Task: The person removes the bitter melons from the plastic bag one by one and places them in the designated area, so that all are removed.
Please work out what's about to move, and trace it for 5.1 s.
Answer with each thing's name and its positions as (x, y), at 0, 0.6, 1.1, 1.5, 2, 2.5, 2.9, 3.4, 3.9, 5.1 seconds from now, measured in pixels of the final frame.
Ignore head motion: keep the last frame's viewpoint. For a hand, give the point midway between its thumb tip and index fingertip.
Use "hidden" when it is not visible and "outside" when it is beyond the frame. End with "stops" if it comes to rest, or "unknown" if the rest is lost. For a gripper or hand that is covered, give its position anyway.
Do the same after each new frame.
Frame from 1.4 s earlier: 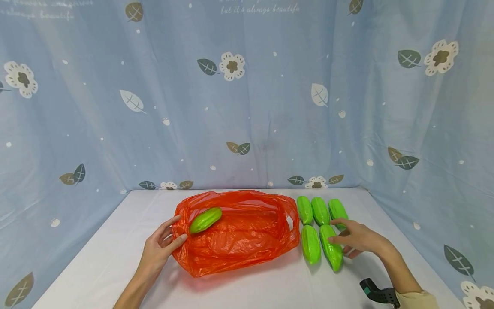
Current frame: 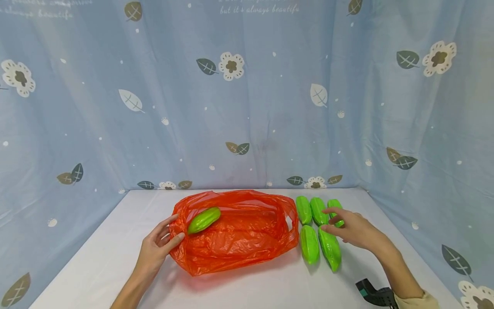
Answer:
right hand: (322, 224) (295, 214) (274, 211) (261, 216) (249, 224) (237, 231) (228, 234) (214, 228) (206, 226) (202, 226)

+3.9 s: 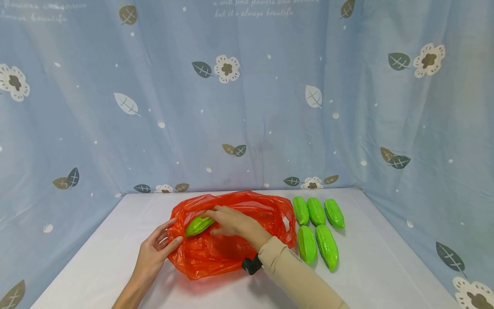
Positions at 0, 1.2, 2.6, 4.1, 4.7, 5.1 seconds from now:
green bitter melon: (201, 224) (201, 225) (204, 228) (227, 223) (239, 223) (248, 223)
right hand: (204, 229) (200, 229) (200, 230) (224, 225) (237, 223) (243, 222)

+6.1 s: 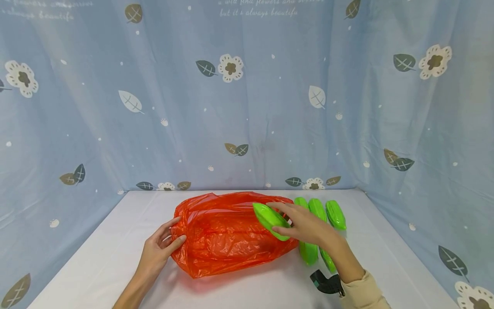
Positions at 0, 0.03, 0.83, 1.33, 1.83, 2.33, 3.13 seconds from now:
green bitter melon: (271, 221) (272, 221) (305, 217) (324, 217) (341, 222) (349, 236) (349, 247)
right hand: (268, 219) (269, 219) (302, 214) (322, 213) (336, 217) (342, 229) (342, 239)

